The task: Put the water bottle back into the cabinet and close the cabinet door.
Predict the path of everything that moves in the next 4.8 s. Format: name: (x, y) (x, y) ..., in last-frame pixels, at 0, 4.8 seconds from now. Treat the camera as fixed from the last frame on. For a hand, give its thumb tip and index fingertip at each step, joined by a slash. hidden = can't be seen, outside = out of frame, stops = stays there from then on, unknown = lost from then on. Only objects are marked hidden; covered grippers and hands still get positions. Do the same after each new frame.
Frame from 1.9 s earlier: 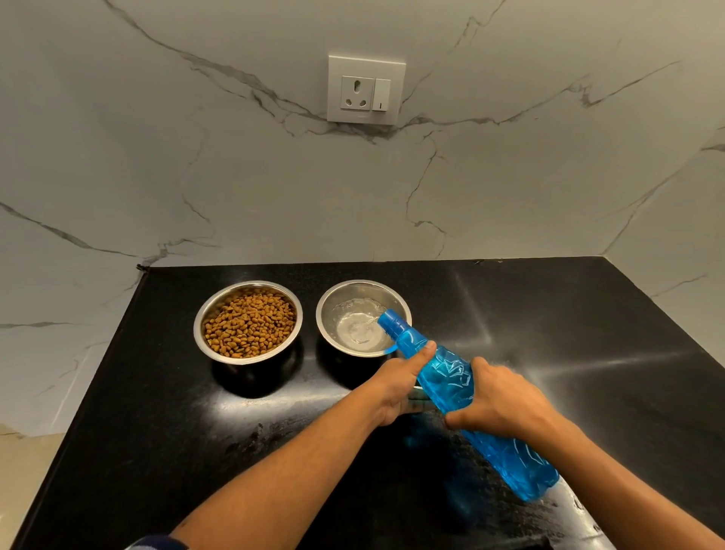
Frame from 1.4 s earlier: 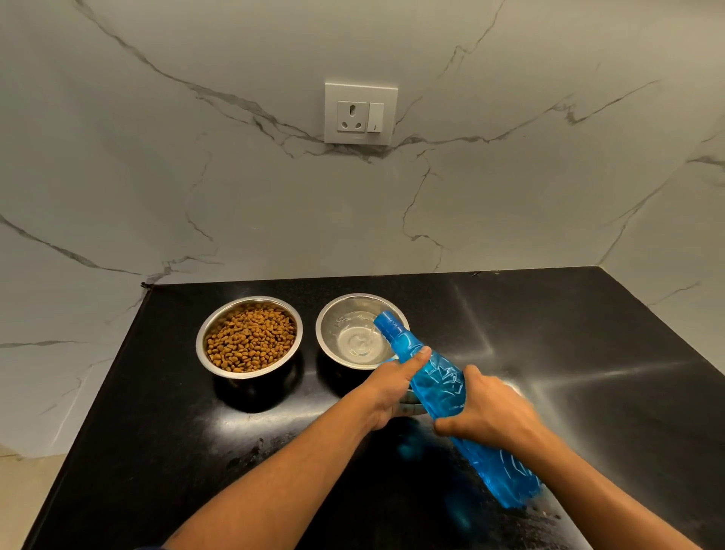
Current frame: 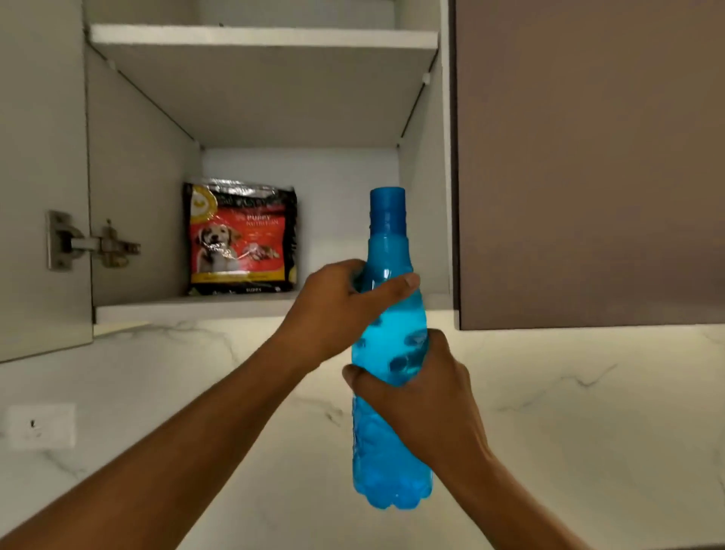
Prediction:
brown cabinet door: (43, 176) outside
left hand: (412, 276)/(396, 283) (184, 126)/(203, 47)
right hand: (349, 368)/(396, 341) (266, 167)/outside

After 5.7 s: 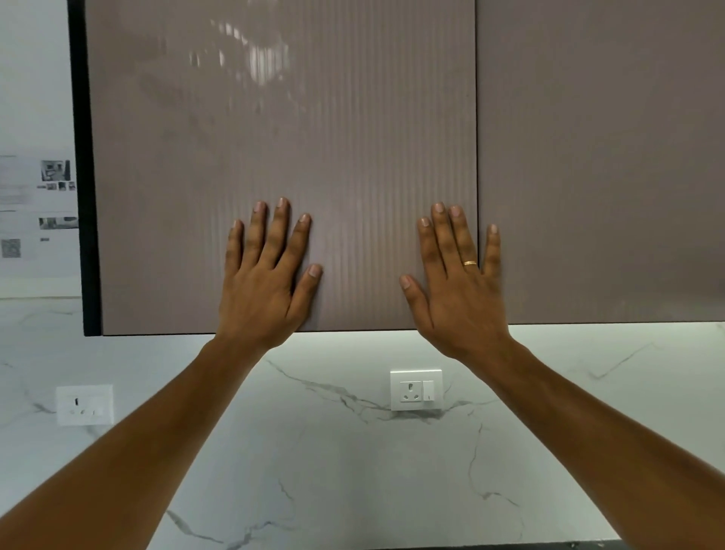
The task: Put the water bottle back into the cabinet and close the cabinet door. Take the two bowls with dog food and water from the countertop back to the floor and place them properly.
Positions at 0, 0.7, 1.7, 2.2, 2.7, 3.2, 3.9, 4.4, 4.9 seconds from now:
brown cabinet door: (285, 164) (276, 242) hidden hidden hidden hidden hidden hidden hidden
left hand: (314, 264)/(297, 214) (304, 384)/(291, 332) outside outside outside outside outside outside outside
right hand: (407, 272)/(432, 216) (413, 391)/(442, 339) outside outside outside outside outside outside outside

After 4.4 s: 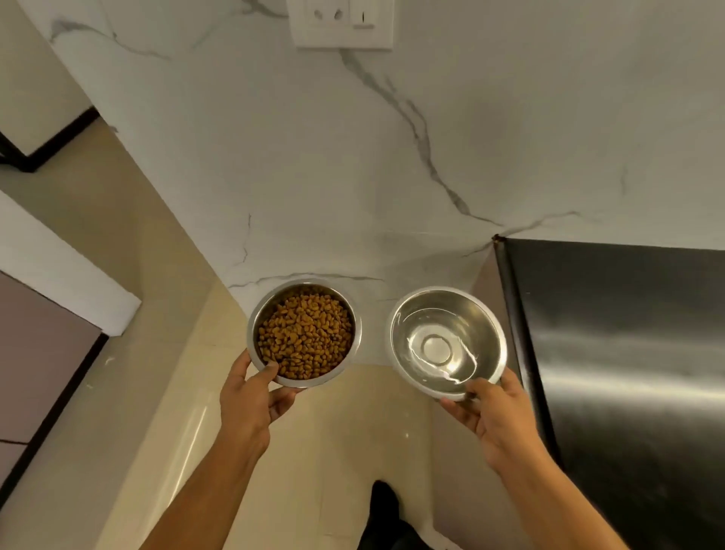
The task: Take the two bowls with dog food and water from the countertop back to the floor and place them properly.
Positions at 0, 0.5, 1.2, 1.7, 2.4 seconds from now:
steel bowl of dog food: (305, 332) (319, 376) (342, 394) (356, 387) (357, 386)
steel water bowl: (446, 342) (399, 390) (396, 408) (404, 397) (403, 397)
left hand: (278, 368)/(265, 345) (299, 393)/(290, 380) (333, 410)/(323, 402) (345, 402)/(336, 394) (342, 389)/(333, 383)
right hand: (461, 390)/(467, 362) (397, 418)/(413, 402) (394, 426)/(410, 419) (401, 416)/(415, 409) (406, 409)/(420, 412)

